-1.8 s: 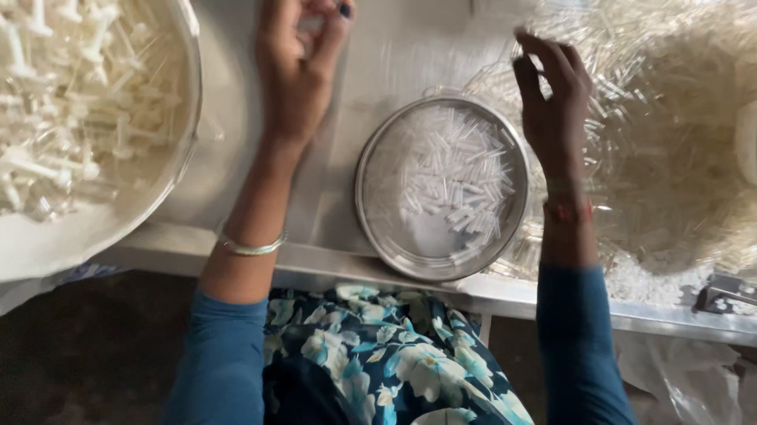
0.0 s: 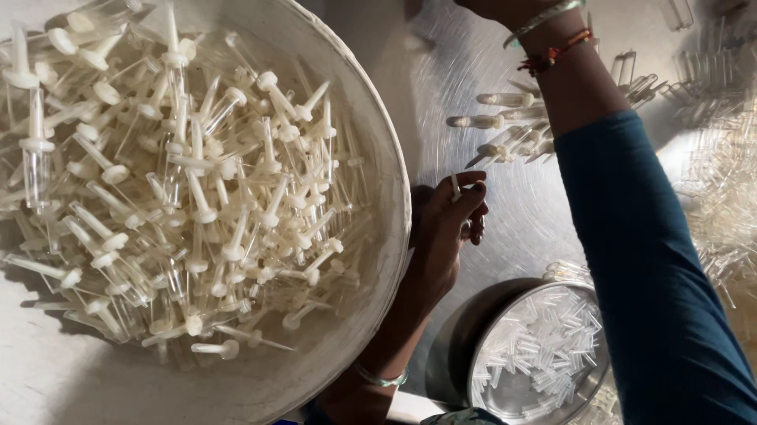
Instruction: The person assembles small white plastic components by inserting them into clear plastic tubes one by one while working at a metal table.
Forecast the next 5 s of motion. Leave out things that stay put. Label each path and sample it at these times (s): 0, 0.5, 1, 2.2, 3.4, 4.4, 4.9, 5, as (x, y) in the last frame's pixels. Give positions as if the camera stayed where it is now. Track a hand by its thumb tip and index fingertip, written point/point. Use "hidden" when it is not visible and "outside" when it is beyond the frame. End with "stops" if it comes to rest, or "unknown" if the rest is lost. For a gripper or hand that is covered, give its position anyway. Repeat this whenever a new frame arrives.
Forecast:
bunch of white-tipped clear droppers: (464, 203) (462, 207) (449, 199) (447, 202) (466, 199) (480, 194) (485, 200) (487, 201)
white-tipped clear dropper: hidden hidden hidden hidden hidden hidden (383, 129) (391, 151)
left hand: (477, 193)/(484, 182) (479, 194)/(485, 182) (459, 184)/(466, 176) (473, 193)/(456, 164) (496, 192)/(475, 173) (506, 201)/(485, 184) (476, 209)/(478, 197) (485, 212)/(480, 199)

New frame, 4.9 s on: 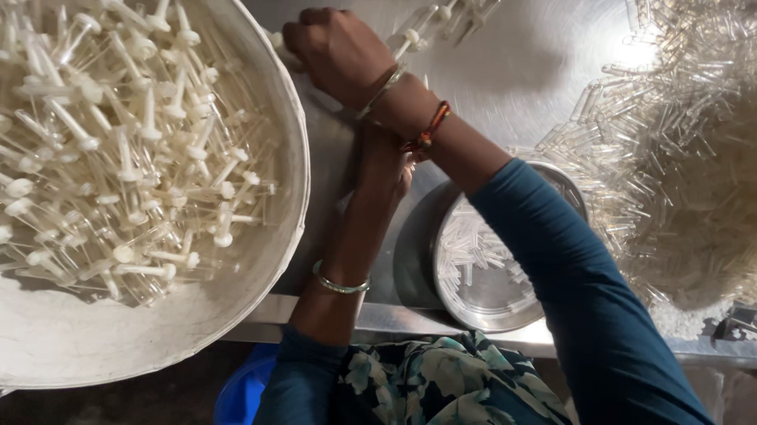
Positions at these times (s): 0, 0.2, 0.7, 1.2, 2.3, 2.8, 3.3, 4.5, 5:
bunch of white-tipped clear droppers: (413, 102) (415, 104) (420, 108) (460, 131) (411, 94) (411, 97) (400, 97) (392, 95) (391, 96)
white-tipped clear dropper: (282, 45) (296, 67) (478, 87) hidden hidden hidden hidden hidden hidden
small handful of white-tipped droppers: hidden hidden hidden hidden hidden hidden (511, 53) (496, 215) (496, 215)
left hand: (414, 118)/(419, 106) (420, 117)/(419, 106) (448, 106)/(439, 93) (484, 135)/(472, 116) (445, 107)/(432, 76) (449, 105)/(434, 77) (437, 102)/(420, 76) (427, 96)/(410, 68) (427, 96)/(409, 71)
right hand: (301, 52)/(295, 42) (315, 65)/(298, 49) (478, 113)/(489, 90) (460, 178)/(487, 148) unknown

